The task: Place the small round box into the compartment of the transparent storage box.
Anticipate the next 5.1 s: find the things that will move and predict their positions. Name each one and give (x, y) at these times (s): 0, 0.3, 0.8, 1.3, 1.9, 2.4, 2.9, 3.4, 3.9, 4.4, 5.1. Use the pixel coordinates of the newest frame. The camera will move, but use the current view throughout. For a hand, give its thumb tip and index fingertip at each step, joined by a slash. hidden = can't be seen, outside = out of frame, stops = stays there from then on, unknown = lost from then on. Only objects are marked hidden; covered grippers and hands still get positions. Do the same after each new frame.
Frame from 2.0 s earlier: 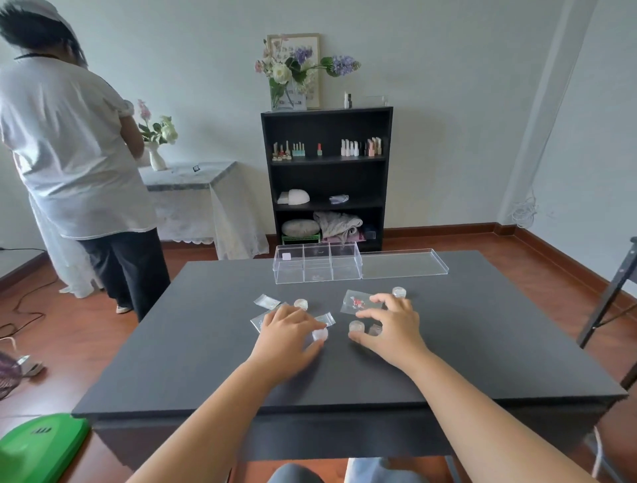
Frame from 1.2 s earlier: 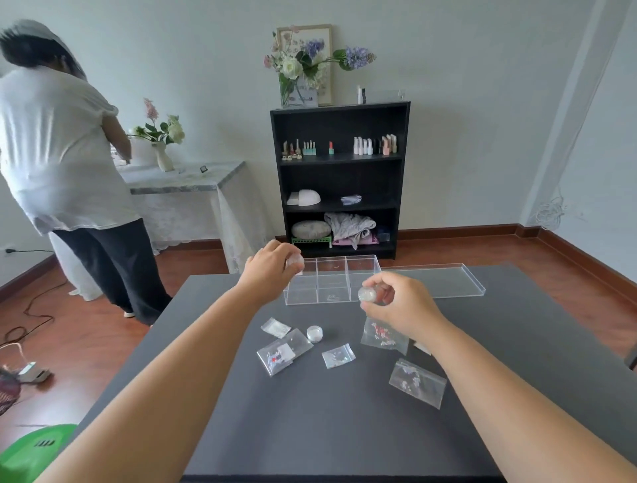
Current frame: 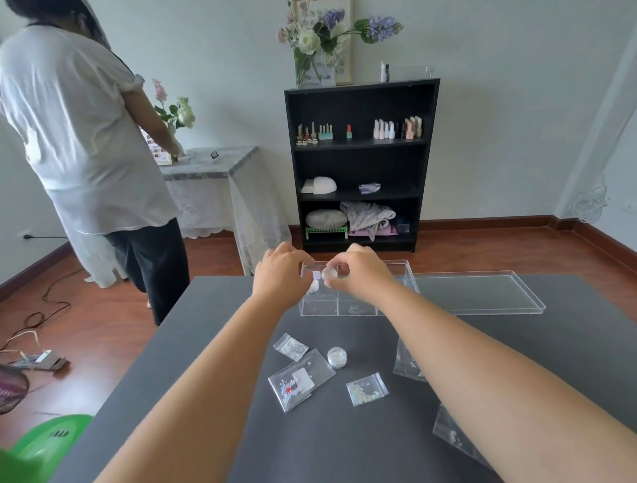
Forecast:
small round clear box: (329, 273) (320, 284) (322, 285) stops
small round clear box: (337, 358) (337, 358) (337, 358) (337, 358) (337, 354) (313, 282) (311, 296) stops
small round clear box: (476, 344) (476, 344) (476, 344) (476, 344) (475, 344) (452, 307) (438, 317) (426, 326) (344, 280) (318, 296) (322, 295)
left hand: (308, 267)/(314, 261) (306, 284)/(299, 272) (306, 284)/(300, 271) (321, 293)/(321, 277) (342, 358)/(351, 346) (324, 283)/(316, 280) (320, 301)/(313, 287) (310, 293)/(305, 283) (303, 303)/(307, 287) (292, 320)/(304, 297) (293, 318)/(306, 295)
right hand: (325, 278)/(326, 270) (324, 287)/(326, 284) (327, 283)/(321, 276) (423, 278)/(406, 278) (473, 343)/(461, 340) (448, 312)/(440, 298) (434, 321)/(427, 305) (421, 329)/(413, 315) (340, 283)/(337, 273) (321, 297)/(315, 294) (323, 299)/(324, 289)

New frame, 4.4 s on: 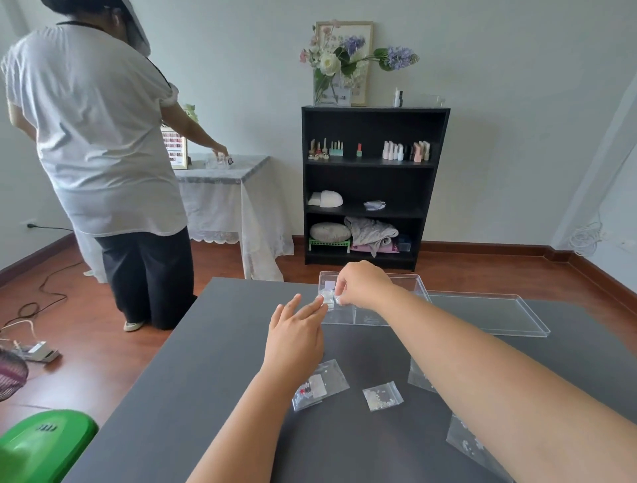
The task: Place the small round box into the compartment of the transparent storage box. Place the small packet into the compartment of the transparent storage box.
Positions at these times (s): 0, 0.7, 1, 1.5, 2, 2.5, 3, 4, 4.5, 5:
clear packet with red charms: (419, 375) (419, 375) (419, 375) (419, 375) (430, 364) (425, 300) (377, 282) (369, 294) (377, 300) (377, 300)
clear packet with white label and charms: (320, 384) (320, 384) (320, 384) (320, 384) (324, 392) (322, 368) (311, 356) (310, 348) (315, 346) (372, 274)
left hand: (313, 319)/(325, 298) (314, 317)/(328, 296) (316, 321)/(330, 300) (322, 377)/(330, 372) (325, 402)/(324, 366) (329, 369)/(316, 358) (305, 361)/(319, 345) (302, 367)/(314, 337) (308, 365)/(317, 337) (369, 284)/(372, 278)
right hand: (341, 300)/(335, 296) (342, 302)/(343, 292) (344, 282)/(344, 285) (440, 344)/(442, 338) (426, 377)/(432, 354) (429, 292)/(431, 304) (383, 281)/(386, 255) (386, 293)/(378, 291) (389, 306)/(386, 300) (451, 343)/(439, 330)

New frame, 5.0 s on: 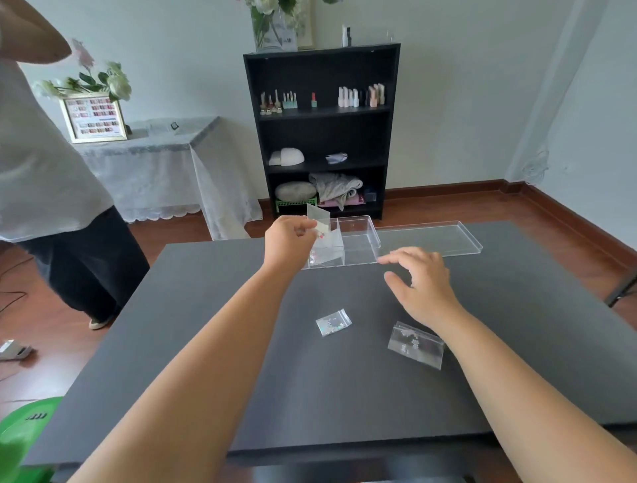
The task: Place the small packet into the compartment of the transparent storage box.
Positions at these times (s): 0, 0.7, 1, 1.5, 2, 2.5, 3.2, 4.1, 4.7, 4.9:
clear packet with white label and charms: (317, 223) (330, 250) (326, 255) (326, 255) (326, 255) (326, 255) hidden hidden hidden hidden
clear packet with pale charms: (416, 345) (416, 345) (413, 343) (401, 325) (333, 219) (319, 240) (325, 250) stops
small zip packet of beads: (254, 295) (254, 295) (254, 295) (254, 295) (254, 295) (254, 295) (254, 295) (267, 299) (354, 229) (359, 223)
left hand: (312, 231)/(316, 226) (319, 235)/(311, 255) (315, 256)/(314, 243) (309, 274)/(303, 246) (307, 275)/(303, 248) (304, 280)/(300, 248) (296, 282)/(297, 252) (266, 299)/(264, 288) (342, 228)/(353, 228) (352, 217)/(360, 219)
right hand: (389, 270)/(378, 262) (418, 295)/(403, 297) (407, 340)/(401, 318) (394, 340)/(380, 303) (339, 218)/(325, 217) (321, 232)/(312, 236) (403, 258)/(389, 254) (421, 304)/(430, 299) (443, 289)/(430, 280) (445, 285)/(429, 278)

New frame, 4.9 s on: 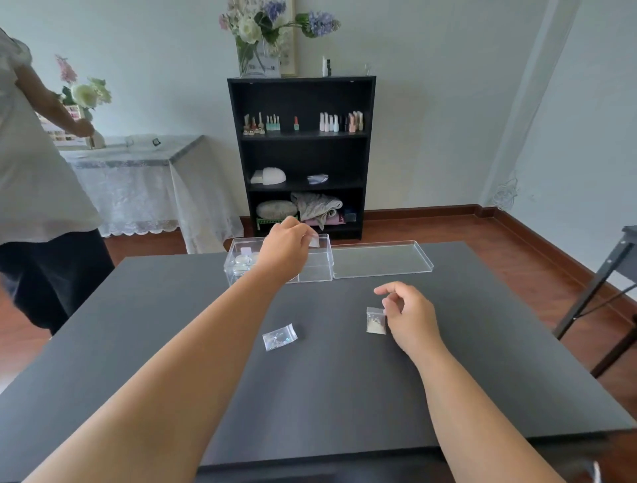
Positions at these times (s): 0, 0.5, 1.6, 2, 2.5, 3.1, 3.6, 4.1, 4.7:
small zip packet of beads: (313, 240) (307, 272) stops
small zip packet of beads: (376, 321) (376, 319) (371, 308) (342, 258) (316, 257) (323, 273) stops
small zip packet of silver beads: (280, 338) (280, 338) (275, 339) (259, 332) (258, 330) (265, 309) (301, 241) (315, 254) (322, 321)
left hand: (304, 233)/(314, 236) (309, 248)/(319, 256) (292, 340)/(292, 324) (280, 331)/(276, 326) (279, 325)/(281, 325) (277, 288)/(281, 290) (305, 233)/(303, 232) (310, 254)/(313, 248) (303, 246)/(306, 232)
right hand: (391, 301)/(375, 294) (377, 311)/(373, 301) (379, 301)/(377, 295) (352, 257)/(349, 252) (320, 246)/(311, 246) (327, 252)/(318, 250) (335, 267)/(328, 255) (339, 269)/(328, 254) (339, 270)/(332, 249)

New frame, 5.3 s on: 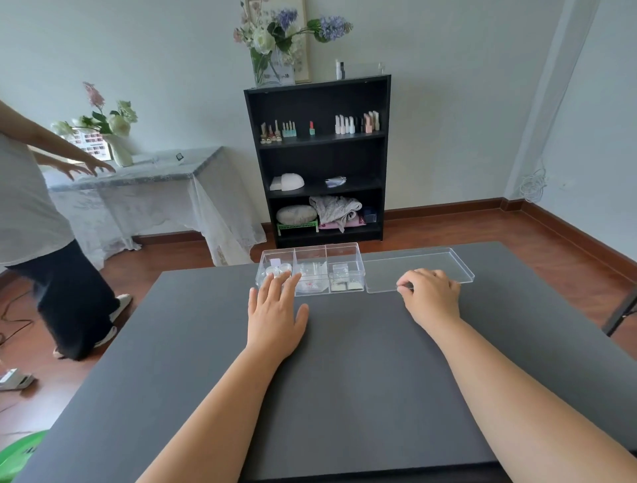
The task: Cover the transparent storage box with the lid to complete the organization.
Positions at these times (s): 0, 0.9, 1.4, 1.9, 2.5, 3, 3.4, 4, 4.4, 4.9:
clear packet with pale charms: (312, 276) (312, 276) (312, 276) (312, 276) (312, 276) (312, 276) (312, 276) (330, 335) (343, 323) (345, 300)
transparent three-compartment storage box: (312, 270) (312, 270) (312, 270) (312, 270) (312, 270) (312, 270) (312, 270) (329, 327) (341, 315) (340, 294)
transparent rectangular lid: (417, 271) (457, 268) (427, 223) (353, 274) (324, 311) (325, 317) (327, 318) (325, 320) (339, 306) (339, 282)
left hand: (303, 304)/(296, 272) (316, 384)/(309, 332) (337, 328)/(341, 307) (285, 302)/(290, 288) (250, 323)/(255, 339) (252, 328)/(252, 351) (256, 329)/(253, 350) (304, 348)/(305, 322) (316, 337)/(327, 312) (316, 308)/(327, 286)
right hand: (406, 284)/(400, 289) (456, 254)/(453, 254) (470, 218)/(474, 219) (440, 265)/(434, 259) (392, 314)/(394, 291) (387, 319)/(391, 296) (386, 321)/(392, 297) (364, 346)/(356, 325) (381, 331)/(367, 313) (379, 306)/(365, 289)

